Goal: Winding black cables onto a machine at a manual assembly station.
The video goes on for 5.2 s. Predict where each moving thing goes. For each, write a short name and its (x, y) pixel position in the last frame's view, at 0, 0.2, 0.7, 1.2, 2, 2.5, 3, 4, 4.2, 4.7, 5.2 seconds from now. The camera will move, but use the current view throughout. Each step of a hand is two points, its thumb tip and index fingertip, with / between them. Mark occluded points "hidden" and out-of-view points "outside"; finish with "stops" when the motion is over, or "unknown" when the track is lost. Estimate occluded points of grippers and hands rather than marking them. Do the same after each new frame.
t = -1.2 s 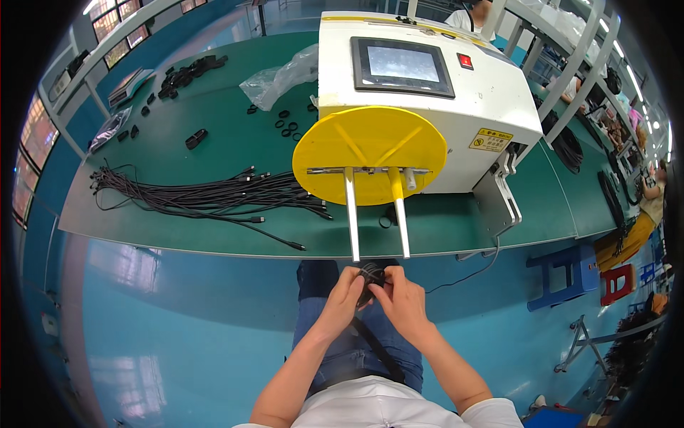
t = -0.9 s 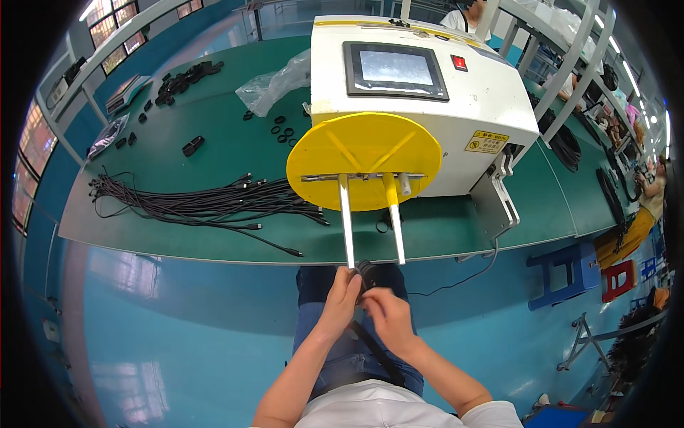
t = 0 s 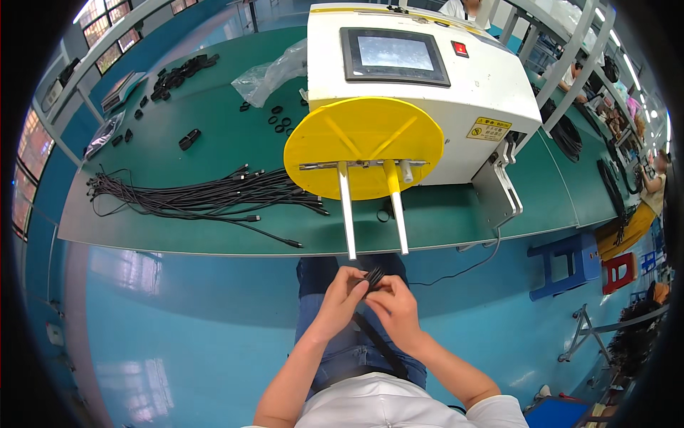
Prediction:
coiled black cable: (372, 281) (372, 283) (374, 288) (375, 288) (377, 281) (376, 296) (376, 297) (355, 288) (354, 288) (367, 276) (351, 288)
left hand: (365, 284)/(363, 279) (363, 289)/(358, 282) (380, 304)/(369, 271) (380, 304)/(362, 261) (361, 286)/(361, 259) (355, 301)/(365, 277) (373, 298)/(369, 258) (374, 299)/(366, 281) (370, 297)/(358, 269) (360, 289)/(356, 266) (353, 294)/(348, 276)
right hand: (373, 296)/(371, 292) (384, 293)/(382, 283) (388, 300)/(386, 290) (382, 299)/(388, 261) (401, 276)/(384, 277) (391, 285)/(385, 303) (389, 276)/(382, 294) (365, 278)/(358, 264) (370, 280)/(364, 264) (376, 283)/(374, 262) (362, 283)/(364, 276)

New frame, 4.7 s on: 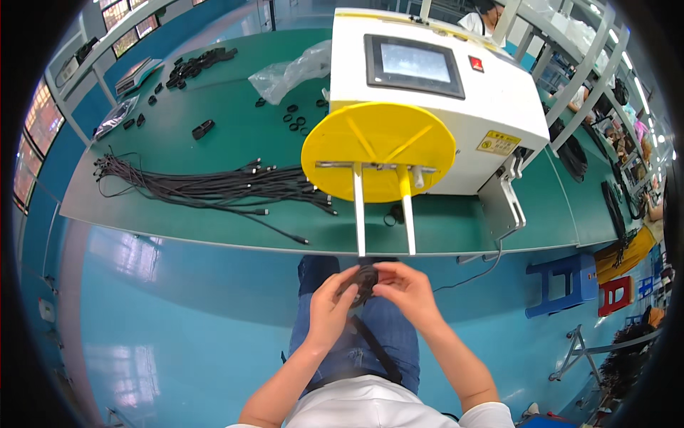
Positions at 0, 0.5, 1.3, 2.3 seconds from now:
coiled black cable: (363, 284) (347, 294) (347, 302) (352, 298)
left hand: (356, 295)/(353, 273) (349, 300)/(344, 283) (356, 311)/(356, 306) (352, 308)/(354, 299)
right hand: (372, 290)/(371, 270) (358, 290)/(360, 283) (353, 298)/(358, 291) (359, 293)/(359, 278)

